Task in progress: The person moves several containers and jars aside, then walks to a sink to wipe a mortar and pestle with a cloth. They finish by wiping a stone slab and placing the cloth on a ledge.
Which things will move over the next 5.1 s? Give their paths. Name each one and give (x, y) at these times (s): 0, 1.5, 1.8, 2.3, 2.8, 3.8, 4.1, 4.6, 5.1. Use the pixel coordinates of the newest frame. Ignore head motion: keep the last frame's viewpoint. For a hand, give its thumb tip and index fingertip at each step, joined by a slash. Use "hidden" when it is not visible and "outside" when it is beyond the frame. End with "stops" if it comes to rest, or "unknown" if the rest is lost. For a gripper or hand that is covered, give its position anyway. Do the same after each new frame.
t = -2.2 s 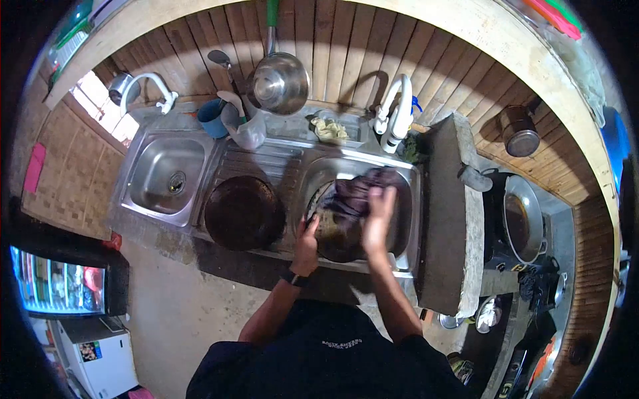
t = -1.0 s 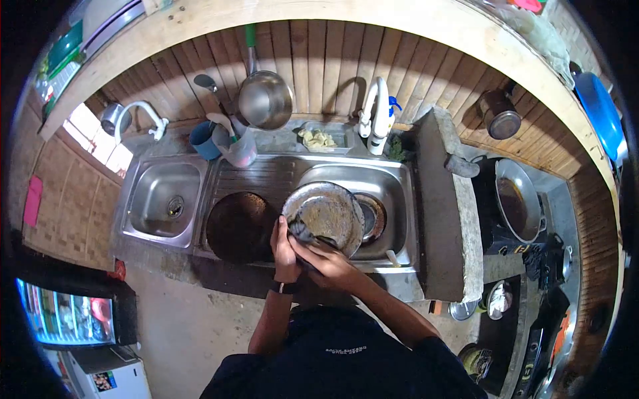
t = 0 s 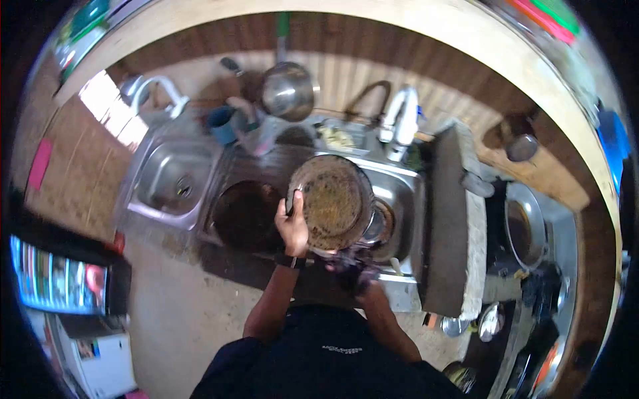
dark purple cloth: (352, 269) (385, 238) (381, 239) (348, 191) (355, 190) (364, 249) (339, 247) (360, 227) (349, 226)
tan stone mortar dish: (330, 201) (248, 215) stops
brown mortar bowl with dark center: (377, 221) (368, 222) (367, 218) (337, 208) (341, 222) (334, 241) (339, 220) (339, 232) (338, 230)
left hand: (298, 195)/(301, 201) (348, 221)/(338, 215) (345, 209)/(340, 211) (323, 195)/(327, 217) (313, 197)/(324, 223) (312, 226)/(327, 227) (312, 224)/(341, 222) (314, 231)/(333, 225) (295, 216)/(315, 210)
right hand: (359, 256)/(344, 244) (381, 233)/(385, 234) (382, 230)/(384, 227) (342, 214)/(341, 205) (348, 205)/(346, 184) (352, 286)/(354, 268) (377, 217)/(374, 202) (353, 230)/(357, 201) (356, 249)/(345, 234)

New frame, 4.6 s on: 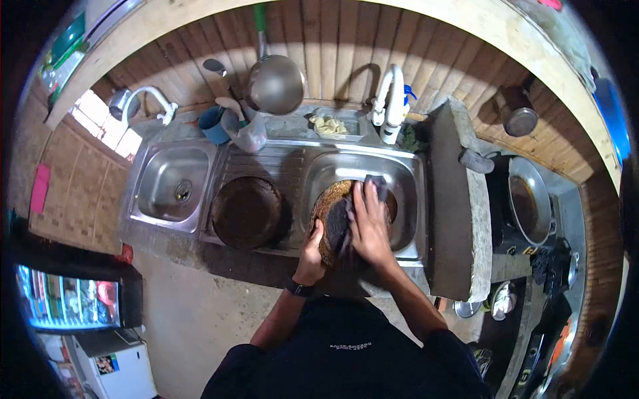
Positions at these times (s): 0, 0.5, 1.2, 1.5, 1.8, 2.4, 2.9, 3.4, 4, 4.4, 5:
dark purple cloth: (357, 214) (346, 214) (288, 206) (277, 205) (292, 203) (386, 232) (386, 229) (374, 193) (380, 200) (340, 188) (346, 180)
brown mortar bowl with dark center: (337, 221) (335, 219) (249, 222) (244, 216) stops
dark brown shallow mortar dish: (389, 206) (389, 206) (389, 206) (389, 206) (389, 206) (371, 208) (369, 204) (366, 215) (355, 218) (346, 212) (346, 209)
left hand: (312, 223)/(331, 215) (289, 209)/(310, 201) (202, 235)/(221, 226) (204, 221)/(208, 222) (206, 216)/(201, 212) (347, 201)/(345, 200) (354, 195)/(350, 198) (353, 192)/(357, 200) (327, 198)/(326, 225) (318, 203)/(321, 231) (308, 196)/(318, 221)
right hand: (350, 219)/(352, 188) (356, 237)/(342, 223) (277, 206)/(279, 197) (266, 204)/(276, 192) (281, 198)/(289, 195) (390, 214)/(394, 212) (389, 215)/(390, 213) (383, 179)/(383, 174) (384, 198)/(383, 187) (346, 203)/(344, 190) (335, 203)/(333, 180)

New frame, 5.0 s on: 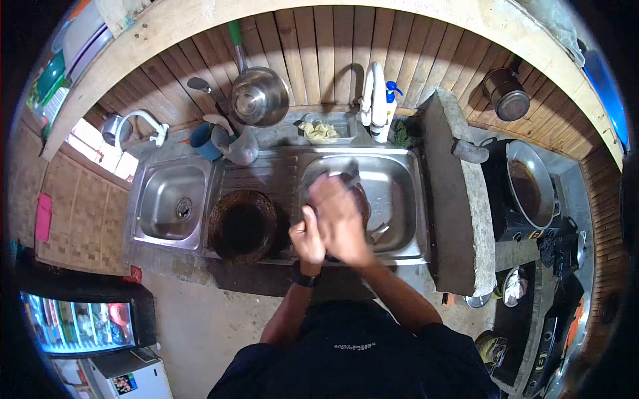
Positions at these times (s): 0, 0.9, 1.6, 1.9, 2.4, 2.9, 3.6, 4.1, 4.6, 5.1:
dark purple cloth: (334, 187) (340, 183) (303, 196) (336, 218) (405, 206) (370, 199) (328, 206) (334, 227) (348, 218) (357, 218)
dark brown shallow mortar dish: (340, 214) (340, 212) (349, 208) (335, 201) (346, 226) (348, 214) (352, 208) (331, 208) (332, 216) (339, 223)
left hand: (299, 206)/(312, 230) (308, 211)/(320, 224) (292, 217)/(311, 216) (281, 209)/(306, 200) (295, 210)/(325, 211) (339, 218)/(338, 201) (295, 211)/(321, 198) (276, 207)/(300, 202) (286, 216)/(307, 205) (294, 216)/(313, 222)
right hand: (326, 211)/(322, 188) (346, 203)/(343, 177) (312, 227)/(307, 202) (356, 224)/(356, 198) (423, 197)/(412, 195) (346, 203)/(360, 175) (315, 237)/(308, 209) (326, 257)/(310, 249) (357, 217)/(363, 190) (361, 229)/(352, 194)

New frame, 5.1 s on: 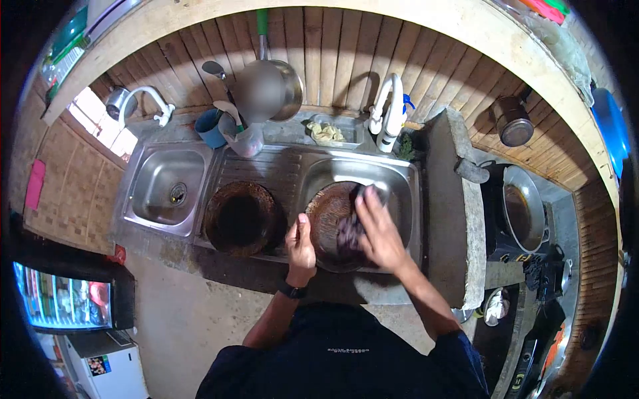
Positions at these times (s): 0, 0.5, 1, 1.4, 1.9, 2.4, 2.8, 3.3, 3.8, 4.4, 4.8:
dark purple cloth: (356, 222) (316, 217) (339, 213) (278, 206) (345, 220) (466, 261) (466, 268) stops
dark brown shallow mortar dish: (341, 225) (350, 225) (294, 223) (237, 221) stops
gray stone pestle: (471, 172) (471, 172) (471, 172) (471, 172) (471, 172) (471, 172) (471, 172) (468, 160) (452, 113) (461, 118) (453, 114)
left hand: (300, 213)/(317, 221) (296, 212)/(314, 206) (243, 220)/(258, 219) (206, 224)/(200, 220) (291, 209)/(282, 189) (474, 263)/(488, 238) (472, 259)/(489, 233) (466, 163)/(460, 146) (451, 118)/(448, 101) (470, 134)/(461, 112) (361, 249)/(357, 234)
right hand: (363, 234)/(360, 198) (322, 262)/(306, 233) (328, 211)/(328, 199) (268, 201)/(273, 192) (362, 205)/(357, 201) (484, 260)/(492, 253) (506, 243)/(510, 235) (473, 175)/(477, 152) (459, 127)/(464, 109) (465, 126)/(473, 108) (434, 225)/(427, 221)

